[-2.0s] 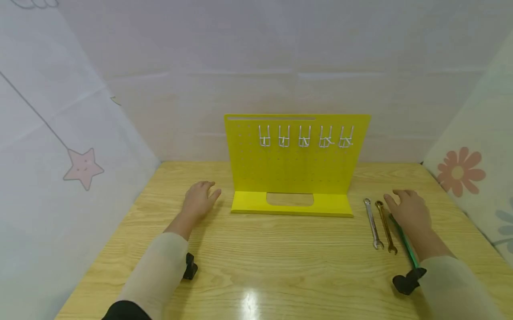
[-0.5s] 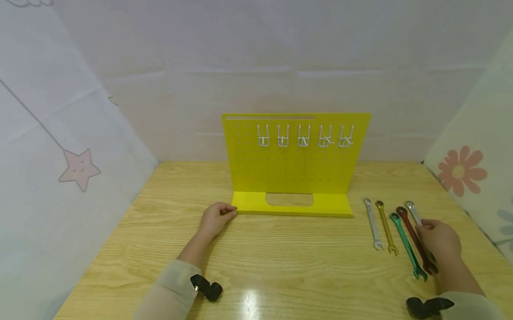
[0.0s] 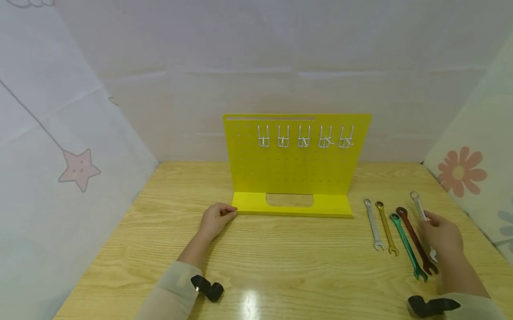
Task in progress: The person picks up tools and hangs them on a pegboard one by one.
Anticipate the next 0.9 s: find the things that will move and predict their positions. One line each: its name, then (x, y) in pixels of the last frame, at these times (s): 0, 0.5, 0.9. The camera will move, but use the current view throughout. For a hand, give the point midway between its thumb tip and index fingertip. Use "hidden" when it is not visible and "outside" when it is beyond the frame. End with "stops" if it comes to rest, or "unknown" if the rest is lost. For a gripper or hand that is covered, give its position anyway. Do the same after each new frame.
shiny chrome wrench: (425, 223) (409, 207) (382, 196)
right hand: (417, 215) (399, 198) (374, 187)

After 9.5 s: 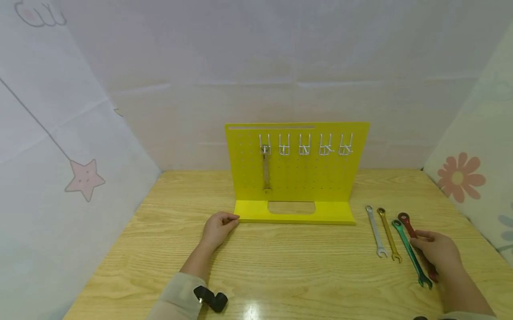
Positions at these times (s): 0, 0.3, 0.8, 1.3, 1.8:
red wrench: (419, 246) (421, 247) (421, 239) (408, 227) (386, 213)
right hand: (405, 234) (408, 233) (410, 223) (399, 211) (378, 201)

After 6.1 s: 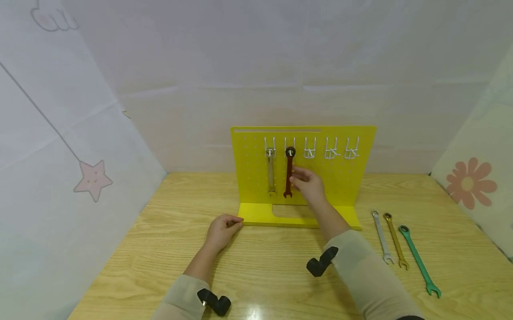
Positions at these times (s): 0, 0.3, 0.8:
right hand: (285, 172) (289, 174) (299, 179)

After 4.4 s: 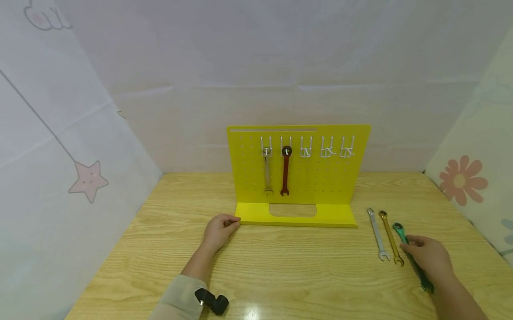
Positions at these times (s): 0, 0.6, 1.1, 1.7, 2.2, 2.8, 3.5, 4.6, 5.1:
green wrench: (412, 255) (412, 254) (404, 240) (379, 224) (357, 213) (339, 202) (322, 190) (308, 180) (307, 178)
right hand: (396, 240) (396, 235) (392, 221) (369, 205) (350, 194) (333, 185) (317, 175) (303, 167) (302, 165)

